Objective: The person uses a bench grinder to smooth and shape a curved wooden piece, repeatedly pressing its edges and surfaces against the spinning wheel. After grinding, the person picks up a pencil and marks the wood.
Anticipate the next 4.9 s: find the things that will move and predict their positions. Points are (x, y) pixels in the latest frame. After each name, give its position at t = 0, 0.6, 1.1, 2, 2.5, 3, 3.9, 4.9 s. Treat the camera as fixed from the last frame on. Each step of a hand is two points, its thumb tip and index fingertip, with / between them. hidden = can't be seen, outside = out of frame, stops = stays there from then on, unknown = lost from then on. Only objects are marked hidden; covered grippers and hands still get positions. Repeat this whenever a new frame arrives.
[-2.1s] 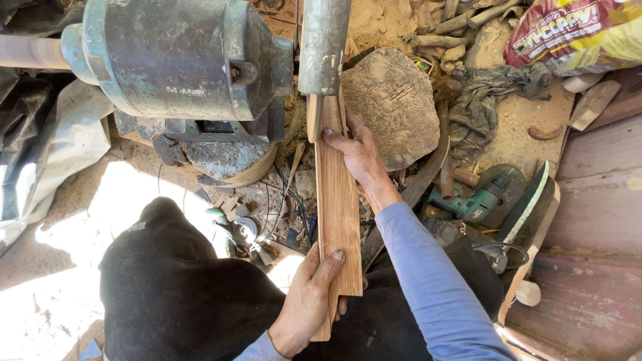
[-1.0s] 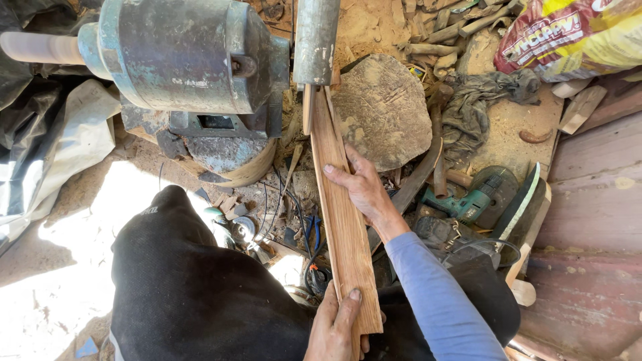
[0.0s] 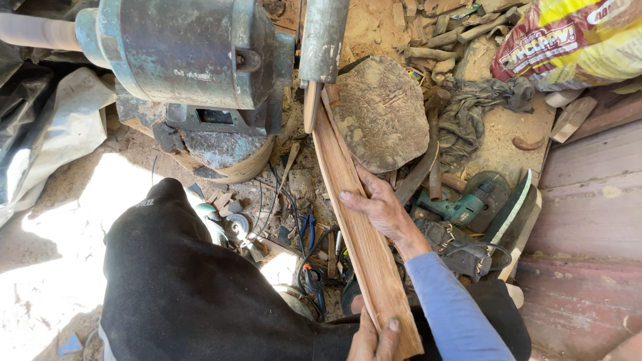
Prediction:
curved wooden piece: (363, 239) (378, 247) (356, 235) (369, 186) (401, 196) (397, 194) (397, 101) (350, 48)
left hand: (391, 317)/(372, 294) (421, 330)/(396, 311) (377, 322)/(355, 292) (332, 257)/(328, 230) (403, 247)/(387, 206) (404, 238)/(389, 205) (322, 243)/(325, 235) (310, 155)/(311, 159)
right hand: (342, 196)/(346, 162) (358, 220)/(355, 181) (335, 189)/(338, 157) (391, 136)/(380, 122) (402, 140)/(385, 131) (396, 144)/(382, 138) (411, 94)/(402, 84) (341, 64)/(338, 53)

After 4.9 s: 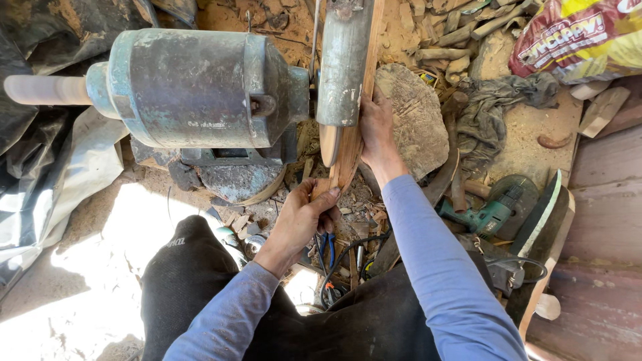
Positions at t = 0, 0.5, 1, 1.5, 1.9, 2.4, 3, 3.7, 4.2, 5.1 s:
curved wooden piece: (369, 75) (349, 144) (348, 145) (347, 148) (346, 147) (346, 147) (382, 68) (371, 69) (348, 146) (362, 75)
right hand: (359, 90)/(354, 76) (350, 88)/(346, 74) (348, 86)/(343, 75) (351, 89)/(348, 75) (350, 91)/(351, 78) (350, 103)/(359, 90) (381, 82)/(371, 76) (359, 76)/(355, 64) (349, 77)/(347, 66) (348, 81)/(352, 76)

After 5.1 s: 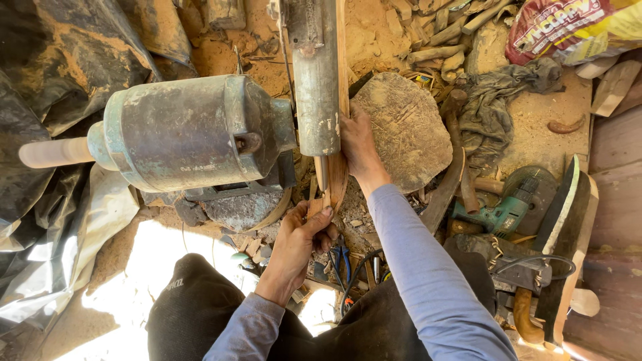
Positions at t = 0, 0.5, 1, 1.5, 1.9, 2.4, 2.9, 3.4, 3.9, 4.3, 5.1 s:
curved wooden piece: (344, 100) (347, 127) (343, 123) (343, 133) (338, 167) (338, 168) (337, 166) (336, 156) (343, 153) (337, 162) (335, 166)
left hand: (328, 209)/(328, 207) (334, 237)/(335, 241) (332, 229)/(333, 234) (333, 246)/(333, 246) (331, 232)/(332, 234) (331, 213)/(333, 211) (330, 226)/(324, 215) (333, 257)/(333, 259) (335, 227)/(333, 226) (329, 204)/(330, 207) (328, 219)/(328, 218)
right hand: (332, 107)/(338, 100) (345, 146)/(359, 131) (340, 144)/(348, 122) (334, 152)/(351, 133) (337, 148)/(342, 125) (335, 133)/(340, 112) (340, 140)/(346, 118) (335, 167)/(350, 149) (342, 149)/(348, 129) (334, 133)/(334, 118) (338, 147)/(344, 129)

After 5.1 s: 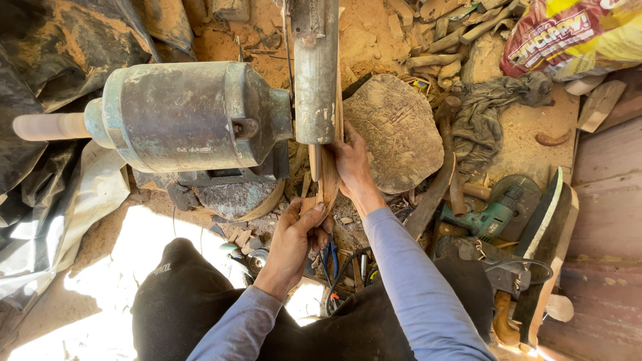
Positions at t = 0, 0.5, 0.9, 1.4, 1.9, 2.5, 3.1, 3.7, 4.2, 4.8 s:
curved wooden piece: (329, 155) (332, 145) (336, 158) (366, 167) (346, 122) (335, 158) (331, 157) (370, 94) (366, 83) (367, 81)
left hand: (319, 206)/(320, 206) (321, 230)/(322, 227) (329, 258)/(326, 261) (325, 231)/(377, 233) (329, 213)/(332, 222) (322, 196)/(326, 204) (320, 209)/(324, 218) (330, 205)/(323, 194) (326, 198)/(327, 194) (325, 197)/(326, 193)
right hand: (333, 137)/(341, 120) (326, 155)/(343, 142) (334, 177)/(343, 157) (369, 153)/(359, 159) (343, 124)/(341, 111) (333, 115)/(332, 97) (337, 130)/(343, 114) (366, 107)/(364, 94) (364, 97)/(367, 82) (361, 97)/(366, 80)

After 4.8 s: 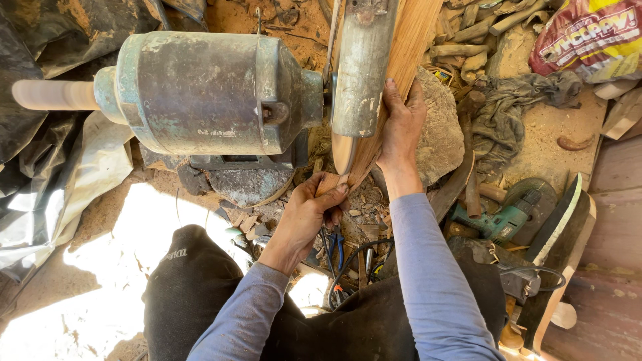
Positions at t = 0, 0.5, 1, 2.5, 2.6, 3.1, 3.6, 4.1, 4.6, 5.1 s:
curved wooden piece: (400, 65) (399, 68) (382, 86) (366, 109) (364, 114) (360, 137) (360, 160) (356, 186) (380, 232) (361, 218)
left hand: (344, 188)/(344, 183) (342, 194)/(341, 192) (346, 198)/(350, 200) (339, 213)/(345, 217) (340, 218)/(344, 223) (339, 244)/(342, 248) (343, 274)/(346, 280) (344, 313)/(342, 318) (374, 348)/(373, 343) (371, 334)/(377, 336)
right hand: (390, 83)/(396, 64) (387, 92)/(394, 75) (372, 99)/(365, 86) (360, 122)/(365, 107) (361, 128)/(369, 109) (351, 144)/(370, 130) (351, 168)/(367, 146) (351, 197)/(373, 175) (384, 182)/(388, 154) (359, 175)/(362, 152)

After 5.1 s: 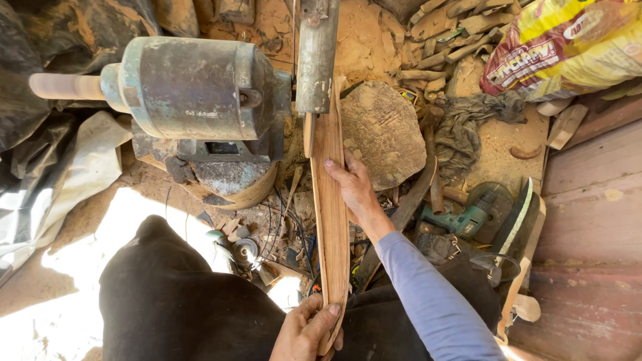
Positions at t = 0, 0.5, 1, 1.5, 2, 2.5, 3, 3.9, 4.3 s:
curved wooden piece: (329, 201) (331, 184) (332, 198) (329, 198) (337, 185) (387, 156) (387, 159) (331, 182) (330, 165)
left hand: (336, 303)/(343, 309) (330, 276)/(336, 287) (334, 299)/(338, 310) (332, 302)/(335, 313) (330, 284)/(333, 295) (317, 291)/(309, 283) (330, 305)/(330, 301) (332, 278)/(337, 285) (328, 249)/(331, 258)
right hand: (328, 163)/(333, 148) (329, 141)/(346, 131) (331, 156)/(349, 145) (328, 158)/(344, 145) (338, 146)/(349, 133) (393, 165)/(395, 138) (387, 177)/(402, 138) (327, 157)/(336, 144) (328, 137)/(341, 128)

